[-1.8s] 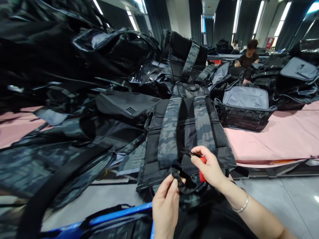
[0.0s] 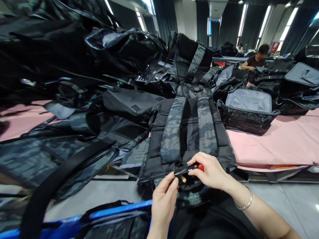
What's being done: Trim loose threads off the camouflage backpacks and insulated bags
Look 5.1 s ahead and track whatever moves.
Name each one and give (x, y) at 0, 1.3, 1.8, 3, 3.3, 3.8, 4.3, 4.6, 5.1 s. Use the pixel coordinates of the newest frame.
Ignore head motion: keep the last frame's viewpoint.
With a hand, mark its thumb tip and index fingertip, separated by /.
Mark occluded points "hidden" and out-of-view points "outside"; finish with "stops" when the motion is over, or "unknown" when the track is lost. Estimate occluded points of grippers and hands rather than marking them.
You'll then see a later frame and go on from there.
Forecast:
red-handled thread snips: (192, 168) (192, 166) (191, 169) (192, 165) (183, 172) (195, 174) (184, 175) (198, 169) (193, 167)
right hand: (191, 171)/(189, 168) (191, 166)/(191, 166) (190, 170)/(188, 168) (183, 176)/(182, 162) (182, 169)/(177, 172) (195, 173)/(191, 174) (188, 173)/(184, 176) (195, 172)/(193, 169) (189, 170)/(189, 166)

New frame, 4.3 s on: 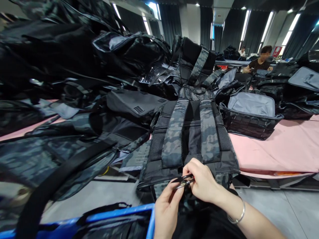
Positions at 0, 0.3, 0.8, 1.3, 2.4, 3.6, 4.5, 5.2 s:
red-handled thread snips: (186, 181) (201, 175) (195, 173) (195, 174) (199, 172) (204, 173) (211, 171) (232, 194)
left hand: (180, 188)/(179, 181) (177, 186)/(176, 178) (178, 188)/(177, 179) (178, 188)/(178, 179) (179, 187)/(178, 179) (181, 195)/(178, 193) unknown
right hand: (190, 179)/(186, 182) (197, 178)/(195, 174) (191, 175)/(191, 171) (192, 177)/(191, 171) (194, 175)/(194, 173) (199, 175)/(198, 171) (205, 170)/(204, 165) (226, 193)/(225, 187)

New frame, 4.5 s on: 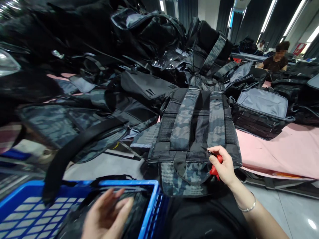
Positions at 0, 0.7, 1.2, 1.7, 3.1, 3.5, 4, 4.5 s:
camouflage backpack with black padded back: (197, 131) (198, 129) (202, 128) (203, 128) (202, 130) (201, 130) (198, 131) (196, 130)
red-handled thread snips: (215, 158) (233, 183) (229, 183) (229, 181) (221, 177) (223, 178) (248, 171) (246, 165)
right hand: (210, 156)/(209, 152) (227, 180)/(226, 175) (223, 184)/(226, 178) (225, 178)/(222, 177) (217, 179)/(217, 173) (219, 177)/(219, 175) (246, 170)/(245, 165) (239, 160)/(242, 157)

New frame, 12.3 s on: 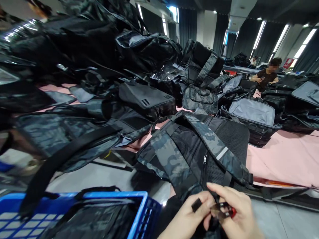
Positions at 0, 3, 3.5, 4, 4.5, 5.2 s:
camouflage backpack with black padded back: (197, 156) (202, 155) (211, 158) (219, 160) (218, 164) (218, 166)
red-handled thread snips: (224, 210) (247, 212) (263, 201) (277, 192) (183, 178) (180, 183)
left hand: (214, 200)/(212, 216) (187, 176)/(175, 191) (40, 150)/(72, 156) (160, 187)/(153, 191) (164, 185)/(166, 174) (164, 185)/(166, 186)
right hand: (219, 209)/(207, 189) (246, 212)/(243, 203) unknown

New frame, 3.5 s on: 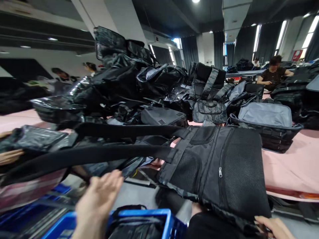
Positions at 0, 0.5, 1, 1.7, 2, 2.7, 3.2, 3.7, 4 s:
camouflage backpack with black padded back: (227, 168) (236, 170) (235, 175) (235, 177) (234, 176) (231, 181) (232, 183) stops
red-handled thread snips: (295, 217) (311, 205) (202, 191) (201, 197) (201, 197) (204, 143) (201, 146) (198, 148) (199, 149)
left hand: (96, 173)/(114, 176) (183, 201)/(177, 205) (185, 199)/(186, 187) (186, 199)/(188, 201) (183, 197)/(184, 203) (189, 147)/(191, 146) (190, 145)/(191, 148) (189, 146)/(190, 149) (185, 143)/(185, 147)

